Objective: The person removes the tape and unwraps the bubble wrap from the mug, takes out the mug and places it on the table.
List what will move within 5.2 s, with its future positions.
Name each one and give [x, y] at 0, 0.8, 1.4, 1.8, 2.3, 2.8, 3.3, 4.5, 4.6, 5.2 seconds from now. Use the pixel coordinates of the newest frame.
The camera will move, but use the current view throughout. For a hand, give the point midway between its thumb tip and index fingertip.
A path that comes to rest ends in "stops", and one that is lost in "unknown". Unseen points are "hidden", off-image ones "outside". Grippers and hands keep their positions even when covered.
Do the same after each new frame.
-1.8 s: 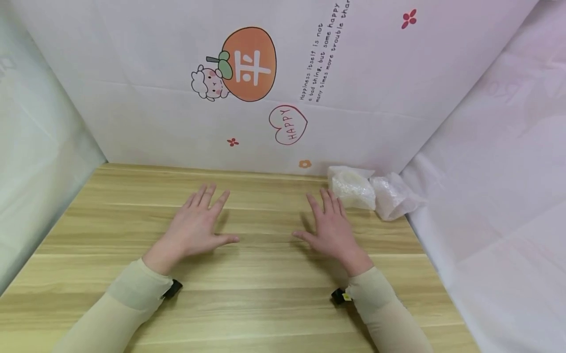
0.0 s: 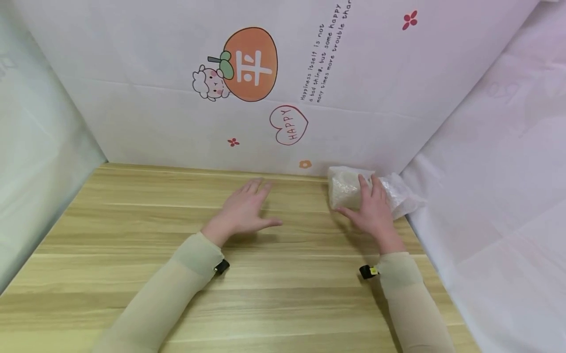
cream mug in bubble wrap: [348, 187] [348, 187] [347, 187] [345, 188] [334, 191] [316, 195] [299, 202] [264, 212] [262, 212] [259, 213]
left hand: [282, 201] [298, 196] [297, 197] [297, 199] [294, 197] [290, 194] [289, 198] [259, 207] [257, 208] [254, 209]
right hand: [355, 191] [355, 188] [356, 191] [353, 191] [342, 195] [326, 199] [309, 207] [274, 218] stops

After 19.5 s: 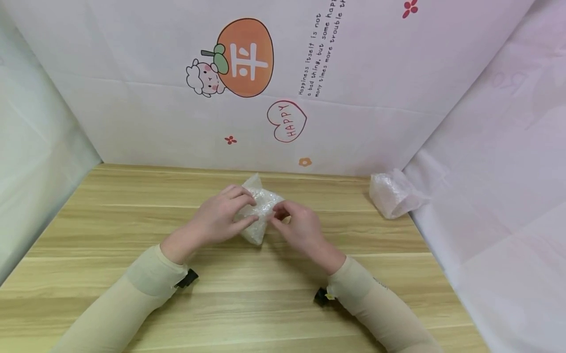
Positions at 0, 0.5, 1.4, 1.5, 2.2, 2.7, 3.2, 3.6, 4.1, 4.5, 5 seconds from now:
right hand: [276, 216] [272, 218] [270, 220] [270, 220] stops

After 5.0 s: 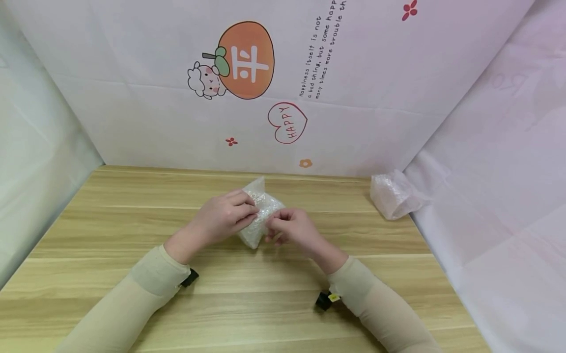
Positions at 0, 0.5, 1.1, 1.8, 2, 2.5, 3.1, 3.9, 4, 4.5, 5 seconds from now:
left hand: [262, 215] [261, 214] [261, 214] [257, 201] [251, 192] [227, 172] [203, 166] [192, 182] [193, 179] [208, 177] [239, 200]
right hand: [272, 225] [273, 218] [280, 203] [274, 207] [274, 207] [274, 207] [274, 208] [274, 209] [273, 209] [273, 210] [271, 214]

